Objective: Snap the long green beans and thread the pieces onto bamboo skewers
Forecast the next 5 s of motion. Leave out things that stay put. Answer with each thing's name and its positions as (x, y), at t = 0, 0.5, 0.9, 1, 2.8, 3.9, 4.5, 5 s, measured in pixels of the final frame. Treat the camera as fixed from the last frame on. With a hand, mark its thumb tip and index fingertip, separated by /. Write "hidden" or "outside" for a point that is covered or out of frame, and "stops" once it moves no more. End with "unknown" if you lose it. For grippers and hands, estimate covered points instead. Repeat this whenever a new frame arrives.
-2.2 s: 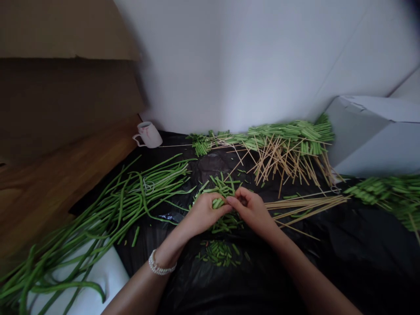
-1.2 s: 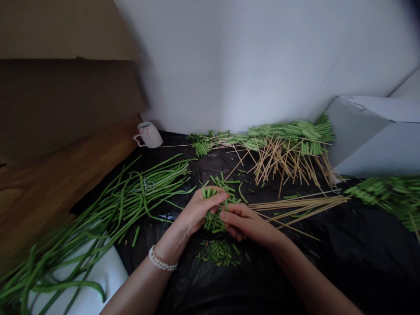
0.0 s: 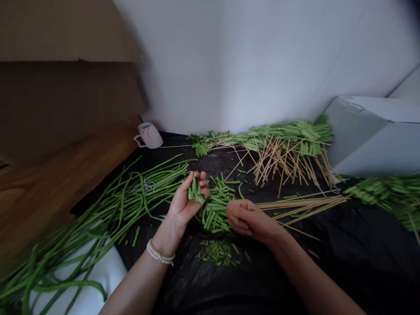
handful of green bean pieces: (196, 191) (195, 182) hidden hidden hidden hidden hidden hidden
long dark green bean: hidden hidden hidden hidden (151, 117) (285, 187) (259, 183) (269, 180)
long pale green bean: hidden hidden hidden hidden (136, 147) (277, 173) (248, 173) (248, 173)
left hand: (197, 173)/(199, 177) (211, 181)/(204, 171) (226, 196)/(227, 179) (222, 190)/(225, 180) (131, 88)/(137, 90) (263, 212)/(263, 216) (231, 191)/(232, 185) (204, 174)/(220, 183)
right hand: (228, 207)/(237, 224) (217, 231)/(228, 245) (214, 234)/(227, 246) (214, 237)/(225, 245) (213, 239)/(222, 242) unknown

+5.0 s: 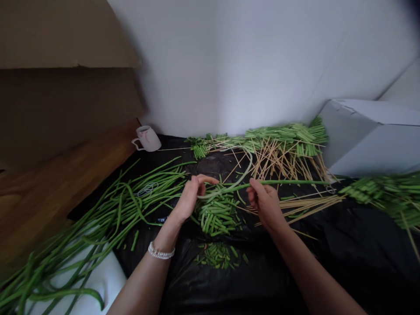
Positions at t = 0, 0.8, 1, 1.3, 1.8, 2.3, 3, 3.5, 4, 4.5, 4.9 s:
long dark green bean: (266, 182) (275, 195) (278, 226) (277, 237) (275, 244) (278, 230) (278, 245) (277, 243) (279, 208) (284, 207) (308, 212)
left hand: (203, 176)/(218, 185) (217, 185)/(219, 191) (212, 181)/(214, 186) (215, 183)/(217, 188) (223, 191)/(221, 202) (208, 185)/(207, 193) (223, 194)/(221, 203) (213, 188)/(214, 194) (208, 180)/(212, 182) (230, 203)/(228, 204) (235, 205)/(234, 210)
right hand: (250, 179)/(247, 192) (241, 187)/(239, 202) (231, 195)/(233, 212) (226, 201)/(228, 215) (228, 200)/(235, 214) (230, 196)/(237, 213) (233, 196)/(241, 211) (232, 199)/(240, 215) (238, 193)/(241, 209) (232, 195)/(238, 209) (232, 195)/(237, 213)

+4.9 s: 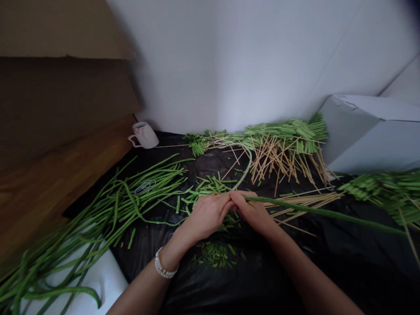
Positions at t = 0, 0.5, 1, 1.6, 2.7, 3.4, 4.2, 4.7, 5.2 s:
long dark green bean: (308, 210) (272, 191) (265, 188) (255, 172) (267, 193) (252, 187) (246, 181) (250, 189) (253, 191)
handful of green and pale bean pieces: hidden hidden (216, 194) (216, 196) hidden (217, 201) (220, 208) (221, 203) (212, 202)
left hand: (234, 203)/(233, 207) (236, 198)/(234, 214) (230, 195)/(234, 195) (233, 199)/(230, 200) (230, 194)/(228, 211) (235, 205)/(233, 204) (237, 211)/(239, 212) (237, 203)/(235, 213) unknown
right hand: (231, 193)/(236, 211) (234, 189)/(241, 213) (220, 204)/(232, 221) (217, 213)/(229, 220) (235, 189)/(242, 211) (214, 218)/(225, 226) (224, 199)/(238, 214) (231, 192)/(242, 213) (232, 191)/(239, 213)

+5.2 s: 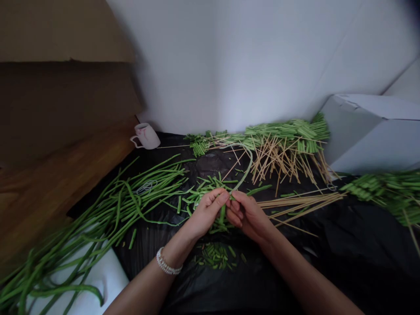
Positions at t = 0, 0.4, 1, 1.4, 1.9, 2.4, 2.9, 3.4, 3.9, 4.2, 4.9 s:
long dark green bean: (253, 191) (254, 188) (238, 191) (241, 198) (238, 197) (236, 207) hidden hidden hidden hidden hidden
handful of green and pale bean pieces: (212, 202) (205, 200) (212, 198) (217, 204) (217, 202) (217, 199) (203, 193) (198, 191) (204, 195) (214, 201) (220, 207)
right hand: (232, 191)/(239, 213) (234, 199)/(248, 218) (218, 213)/(237, 228) (227, 197)/(238, 214) (233, 189)/(241, 209) (215, 216)/(229, 229) (223, 201)/(233, 209) (234, 188)/(231, 187) (245, 181)/(250, 181) (250, 178)/(253, 173) (245, 182)/(241, 178)

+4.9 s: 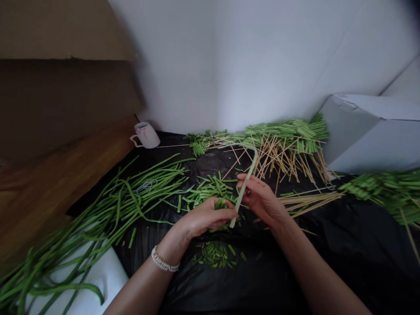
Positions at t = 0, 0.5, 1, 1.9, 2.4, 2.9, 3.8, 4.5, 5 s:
long pale green bean: (250, 173) (251, 173) (255, 179) (257, 191) (249, 176) (255, 183) (253, 183) (255, 178) (264, 186)
handful of green and pale bean pieces: (220, 206) (218, 211) (210, 193) (209, 194) (213, 198) (208, 190) (210, 195) (213, 197) (204, 199)
left hand: (239, 212)/(233, 217) (233, 198)/(236, 214) (228, 190)/(227, 197) (225, 187)/(223, 199) (230, 197)/(232, 208) (223, 187)/(223, 193) (230, 198)/(223, 201) (233, 199)/(228, 203) (211, 179)/(206, 190)
right hand: (245, 181)/(241, 177) (239, 186)/(239, 189) (238, 188)/(234, 185) (223, 203)/(225, 215) (236, 187)/(240, 199) (235, 189)/(237, 190) (229, 197)/(231, 199) (238, 187)/(237, 190) (236, 189)/(230, 190)

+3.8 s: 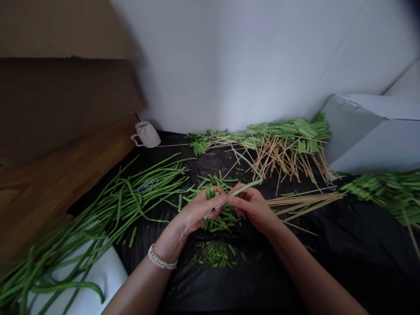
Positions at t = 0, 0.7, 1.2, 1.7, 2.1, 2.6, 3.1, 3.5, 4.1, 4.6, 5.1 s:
long pale green bean: (254, 183) (256, 178) (265, 186) (260, 181) (252, 176) (257, 180) (272, 195) (263, 190) (249, 181) (263, 188) (261, 187)
handful of green and pale bean pieces: (211, 194) (213, 197) (204, 199) (214, 202) (212, 209) (215, 205) (209, 203) (210, 206) (214, 215) (210, 203) (210, 203)
left hand: (231, 197)/(224, 201) (233, 199)/(228, 203) (212, 179)/(206, 190) (233, 203)/(226, 202) (233, 202)/(228, 207) (232, 198)/(228, 199) (220, 186)/(217, 194) (226, 192)/(221, 198) (233, 204)/(229, 208) (223, 188)/(218, 193) (220, 182)/(215, 193)
right hand: (230, 197)/(231, 198) (239, 187)/(237, 189) (236, 189)/(230, 189) (230, 195)/(229, 201) (244, 184)/(243, 188) (238, 188)/(240, 192) (226, 200)/(226, 199) (238, 190)/(236, 189) (230, 196)/(233, 200) (237, 189)/(235, 189) (237, 186)/(237, 189)

